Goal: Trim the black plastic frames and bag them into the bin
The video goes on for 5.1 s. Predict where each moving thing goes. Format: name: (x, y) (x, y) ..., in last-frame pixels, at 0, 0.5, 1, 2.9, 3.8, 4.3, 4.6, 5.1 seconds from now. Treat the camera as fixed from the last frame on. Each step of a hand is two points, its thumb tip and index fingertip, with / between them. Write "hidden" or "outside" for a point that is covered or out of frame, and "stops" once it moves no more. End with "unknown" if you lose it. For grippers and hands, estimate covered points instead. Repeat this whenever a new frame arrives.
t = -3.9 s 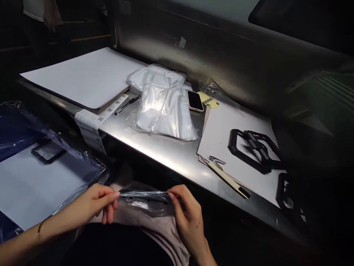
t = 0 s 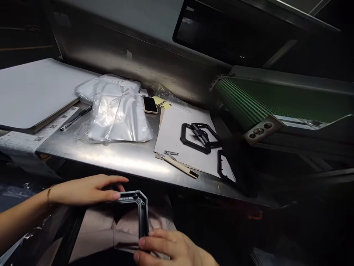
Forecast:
black plastic frame: (130, 222) (124, 234) (119, 240) (116, 246) (116, 252) (114, 251) (112, 248) (116, 246)
cream-handled trimming knife: (180, 166) (168, 159) (141, 220) hidden (136, 221) (143, 221) (146, 220) (170, 177)
left hand: (119, 191)/(128, 185) (114, 208)/(122, 192) (98, 230)/(114, 201) (95, 238)/(117, 208) (96, 239)/(118, 209) (95, 242)/(119, 210) (94, 236)/(117, 204) (100, 228)/(117, 204)
right hand: outside/(140, 262) (171, 163)/(170, 159) (153, 231)/(142, 212) unknown

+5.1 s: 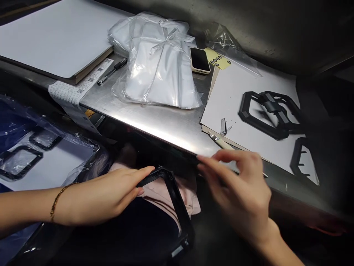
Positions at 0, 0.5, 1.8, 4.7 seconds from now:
black plastic frame: (160, 211) (159, 205) (153, 195) (134, 200)
left hand: (144, 189)/(158, 170) (145, 185)/(156, 169) (141, 179)/(152, 166) (123, 184)/(116, 185)
right hand: (208, 161)/(205, 153) (172, 176)/(166, 176) (158, 172)/(158, 173) (165, 174)/(161, 180)

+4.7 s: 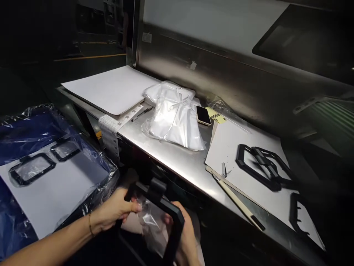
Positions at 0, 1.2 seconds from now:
black plastic frame: (149, 223) (151, 232)
clear plastic bag: (152, 222) (174, 237)
left hand: (142, 205)/(135, 205) (146, 203)/(145, 208)
right hand: (177, 203)/(173, 209) (144, 253)/(140, 255)

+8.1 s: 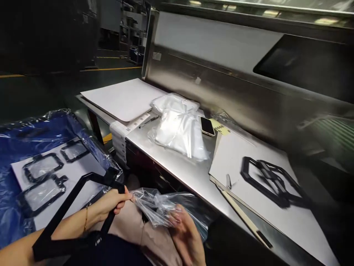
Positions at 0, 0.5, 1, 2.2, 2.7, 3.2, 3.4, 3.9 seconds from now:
black plastic frame: (77, 216) (138, 227) (148, 232) (144, 240) (146, 246) (155, 234) (165, 226) (151, 224)
clear plastic bag: (169, 208) (164, 200) (172, 221) (182, 227) (162, 234) (161, 229) (164, 223) (148, 223)
left hand: (132, 192)/(132, 199) (150, 202)/(155, 196) (149, 219)/(150, 199) (155, 215)/(156, 212) (143, 218)/(139, 234) (142, 215)/(136, 224) (143, 225)/(135, 238) (142, 210)/(138, 243)
right hand: (179, 208)/(172, 212) (171, 190)/(168, 196) (175, 213)/(173, 210) (153, 223)/(144, 218) outside outside/(145, 256) (157, 247)/(161, 238) (144, 252)/(141, 232)

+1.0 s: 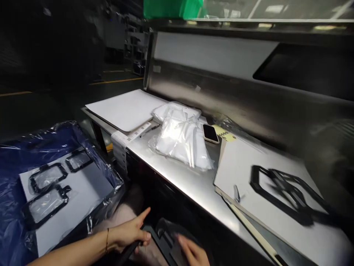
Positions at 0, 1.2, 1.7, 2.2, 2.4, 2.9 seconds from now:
black plastic frame: (148, 250) (144, 260) outside (157, 253) (168, 243) (152, 241)
clear plastic bag: (174, 238) (186, 245) (164, 253) (163, 246) (167, 240) (148, 239)
left hand: (149, 234)/(151, 211) (156, 230)/(157, 226) (144, 233)/(140, 251) (143, 229)/(136, 239) (143, 241)/(135, 256) (141, 224)/(137, 262)
right hand: (178, 228)/(176, 225) (153, 239)/(144, 233) outside outside outside/(163, 258) outside/(141, 250)

